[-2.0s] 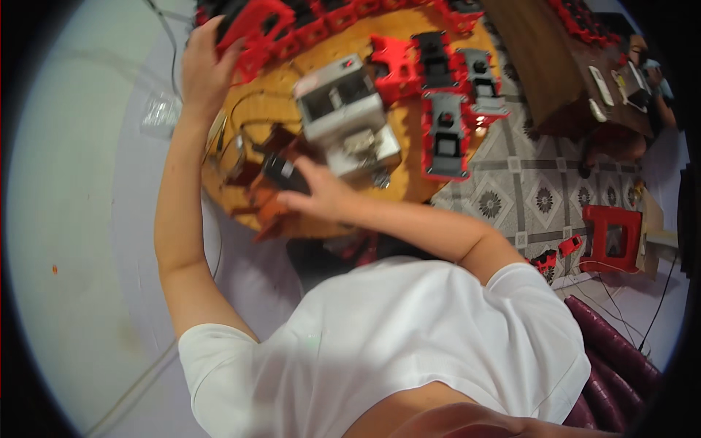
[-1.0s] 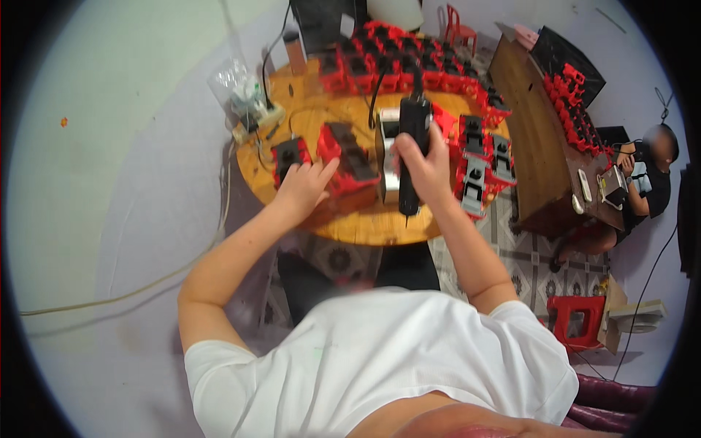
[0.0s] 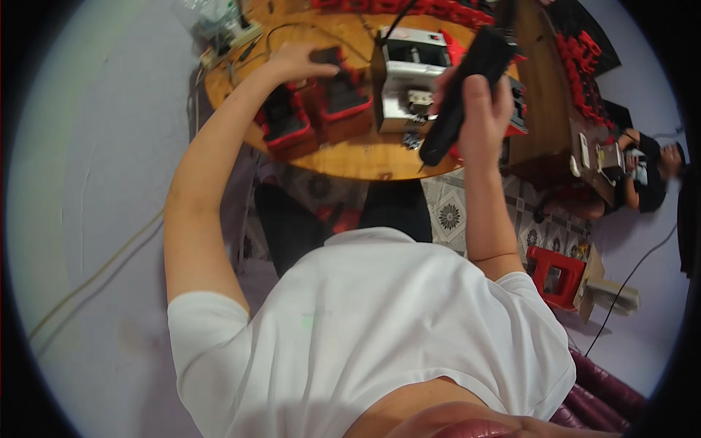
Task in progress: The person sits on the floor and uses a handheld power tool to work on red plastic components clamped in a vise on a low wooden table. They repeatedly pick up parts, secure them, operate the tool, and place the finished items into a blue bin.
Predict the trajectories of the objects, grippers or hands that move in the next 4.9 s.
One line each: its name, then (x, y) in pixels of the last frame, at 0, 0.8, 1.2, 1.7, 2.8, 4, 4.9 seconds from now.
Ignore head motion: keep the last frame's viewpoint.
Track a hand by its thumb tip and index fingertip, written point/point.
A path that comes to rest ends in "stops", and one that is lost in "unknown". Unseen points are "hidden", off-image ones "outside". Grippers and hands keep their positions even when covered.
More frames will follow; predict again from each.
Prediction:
black electric screwdriver: (466, 96) (395, 96) (394, 106) (420, 115) (403, 109) (449, 99) (441, 88)
left hand: (330, 73)/(314, 57) (288, 81)/(277, 64) (274, 77)/(264, 64) (261, 77)/(254, 66) (252, 83)/(247, 71) (290, 80)/(273, 66) unknown
right hand: (461, 72)/(460, 64) (371, 99)/(383, 76) (379, 122)/(379, 97) (415, 130)/(407, 95) (395, 134)/(386, 99) (418, 100)/(432, 81) (460, 55)/(467, 54)

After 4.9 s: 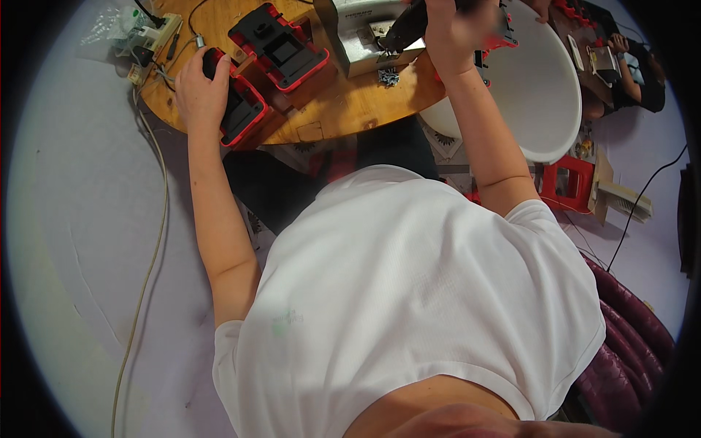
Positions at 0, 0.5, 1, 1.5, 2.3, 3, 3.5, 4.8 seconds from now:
black electric screwdriver: (416, 20) (411, 24) (329, 37) (310, 36) (399, 27) (394, 31) (278, 63) (395, 34)

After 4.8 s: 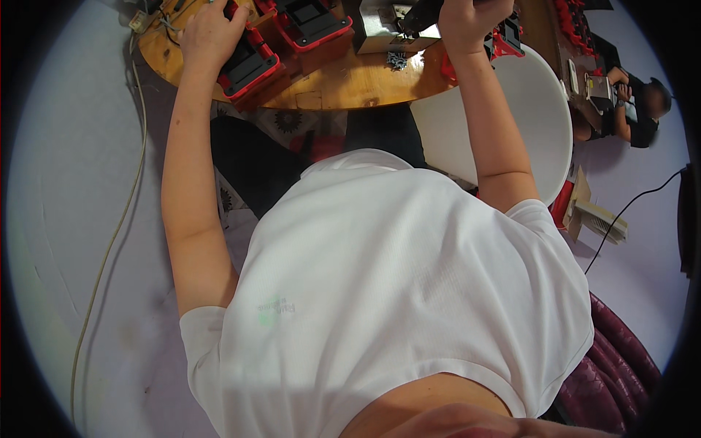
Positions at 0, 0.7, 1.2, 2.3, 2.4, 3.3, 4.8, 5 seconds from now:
black electric screwdriver: (424, 14) (260, 39) (322, 20) (415, 11) (419, 11) (201, 67) outside outside

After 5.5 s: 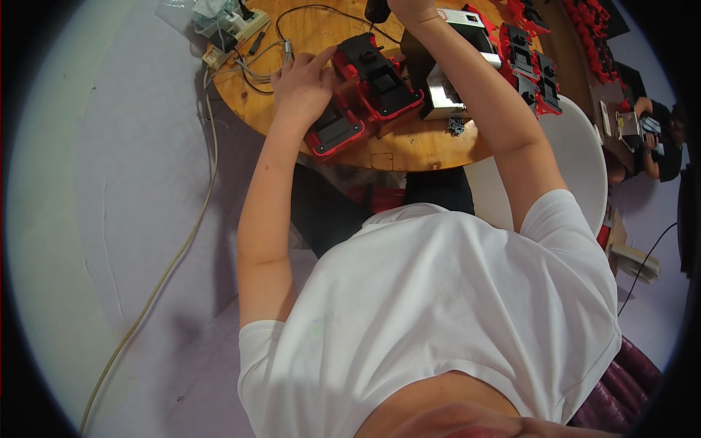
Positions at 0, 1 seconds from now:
black electric screwdriver: (378, 10) (484, 85)
right hand: outside (493, 24)/(502, 16)

